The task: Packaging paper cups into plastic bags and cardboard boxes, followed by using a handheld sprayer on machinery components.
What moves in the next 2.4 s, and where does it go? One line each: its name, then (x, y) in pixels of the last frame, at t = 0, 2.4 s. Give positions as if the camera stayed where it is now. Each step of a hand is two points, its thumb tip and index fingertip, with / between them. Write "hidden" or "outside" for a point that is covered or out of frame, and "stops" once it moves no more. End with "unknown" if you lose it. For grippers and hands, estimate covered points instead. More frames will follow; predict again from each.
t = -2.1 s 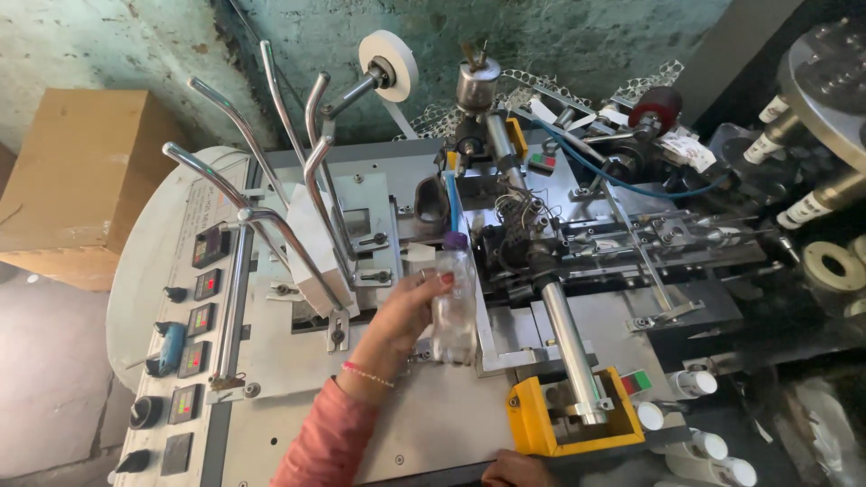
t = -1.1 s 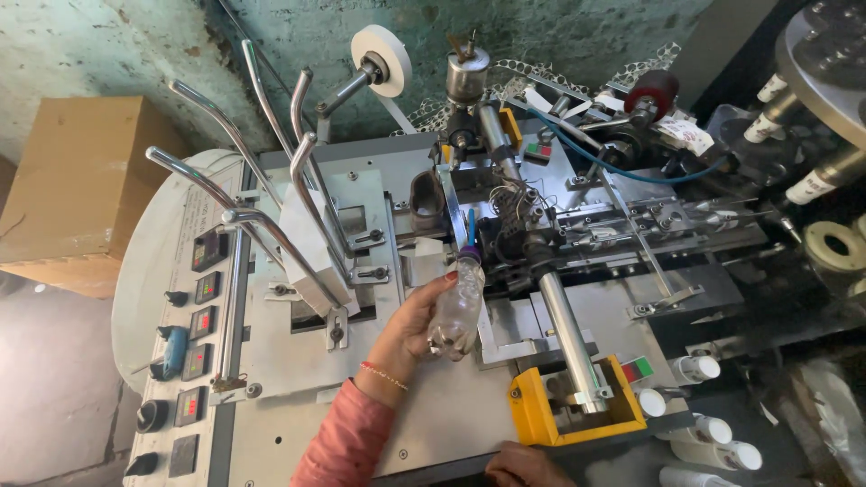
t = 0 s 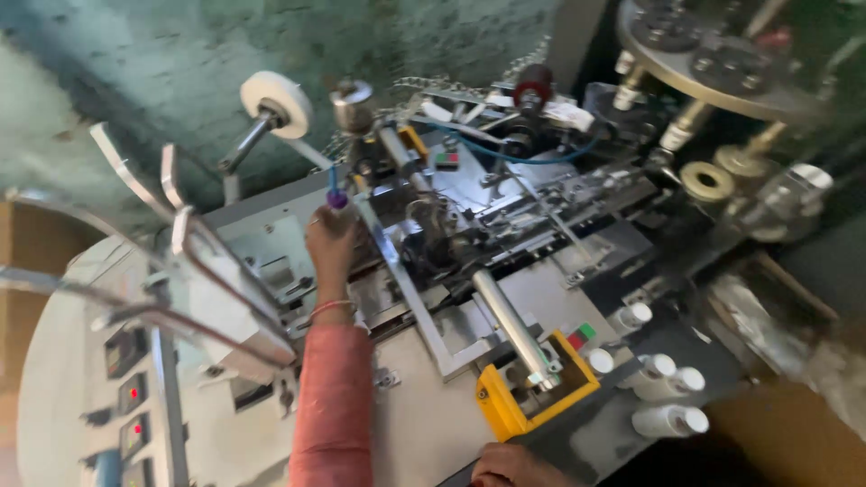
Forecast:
clear plastic bottle with purple cap and blue nozzle: (340, 223) (301, 306)
left hand: (355, 222)/(333, 214) outside
right hand: (482, 479)/(483, 479) outside

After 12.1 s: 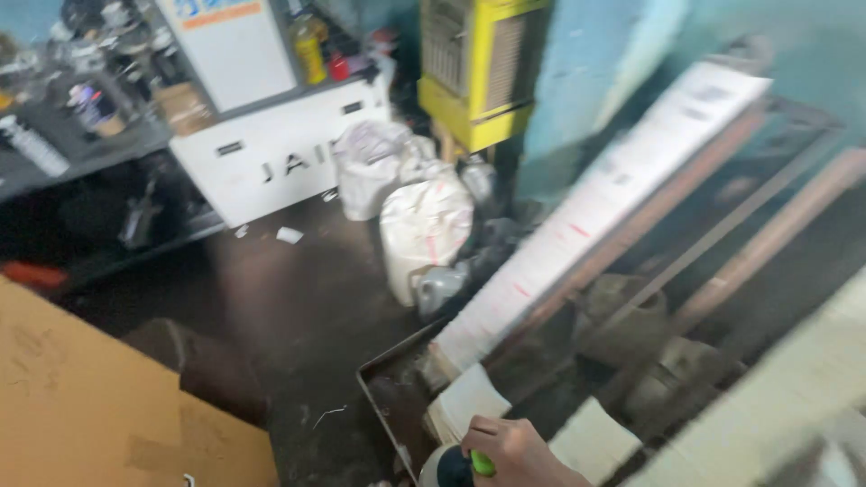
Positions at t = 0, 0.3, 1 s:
pump sprayer with black and green top: (449, 469) outside outside
right hand: (475, 472)/(472, 454) outside outside

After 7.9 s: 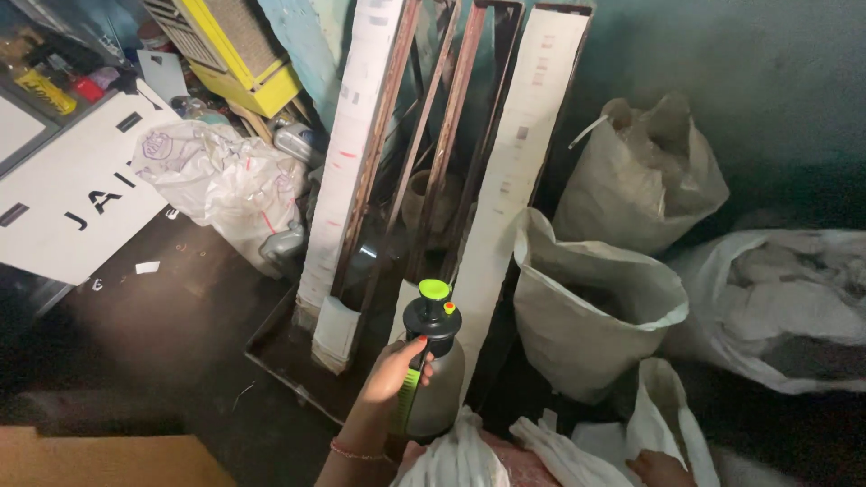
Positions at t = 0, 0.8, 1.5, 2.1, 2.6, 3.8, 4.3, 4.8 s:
pump sprayer with black and green top: (433, 344) (388, 429) (407, 430) (431, 378) (446, 376) (487, 318) (470, 345) (469, 346)
open white woven sack: (589, 314) (589, 314) (589, 314) (589, 314) (591, 306) (595, 302) (599, 305) (618, 361)
left hand: (421, 339)/(427, 358) (379, 431)/(387, 438) (400, 438)/(406, 449) (422, 391)/(429, 406) (436, 389)/(442, 403) (481, 329)/(485, 346) (462, 357)/(470, 373) (461, 364)/(469, 376)
right hand: (635, 477)/(629, 467) outside outside (515, 324)/(517, 323) (533, 284)/(531, 282) (562, 347)/(562, 345) (520, 275)/(514, 268) (617, 401)/(622, 402)

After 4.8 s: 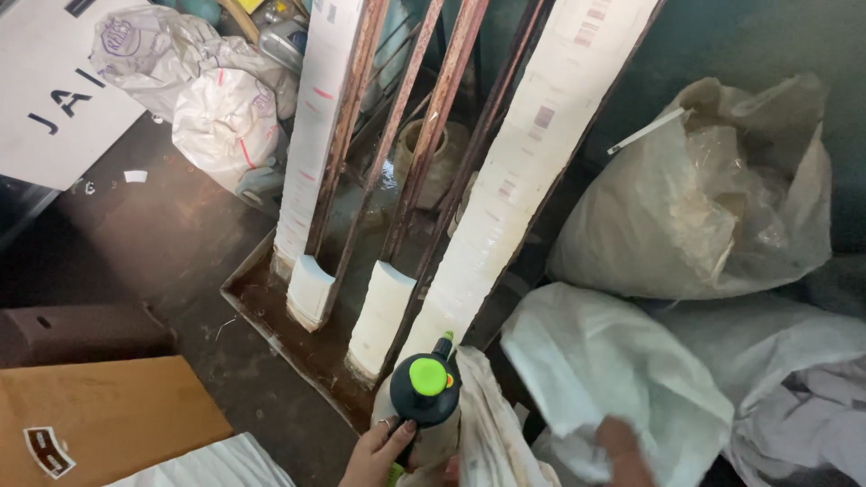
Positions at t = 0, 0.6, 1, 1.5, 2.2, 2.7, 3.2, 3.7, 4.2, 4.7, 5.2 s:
pump sprayer with black and green top: (424, 400) (448, 382) (447, 403) outside outside outside outside outside outside outside outside
open white woven sack: (616, 379) (602, 365) (602, 352) stops
left hand: (407, 426)/(416, 437) (435, 404)/(438, 422) (438, 422)/(441, 438) (388, 484)/outside outside outside outside outside outside outside outside
right hand: (599, 432)/(605, 431) (586, 396)/(597, 405) (553, 366)/(553, 363) (342, 470)/(377, 477) outside outside outside outside outside outside outside

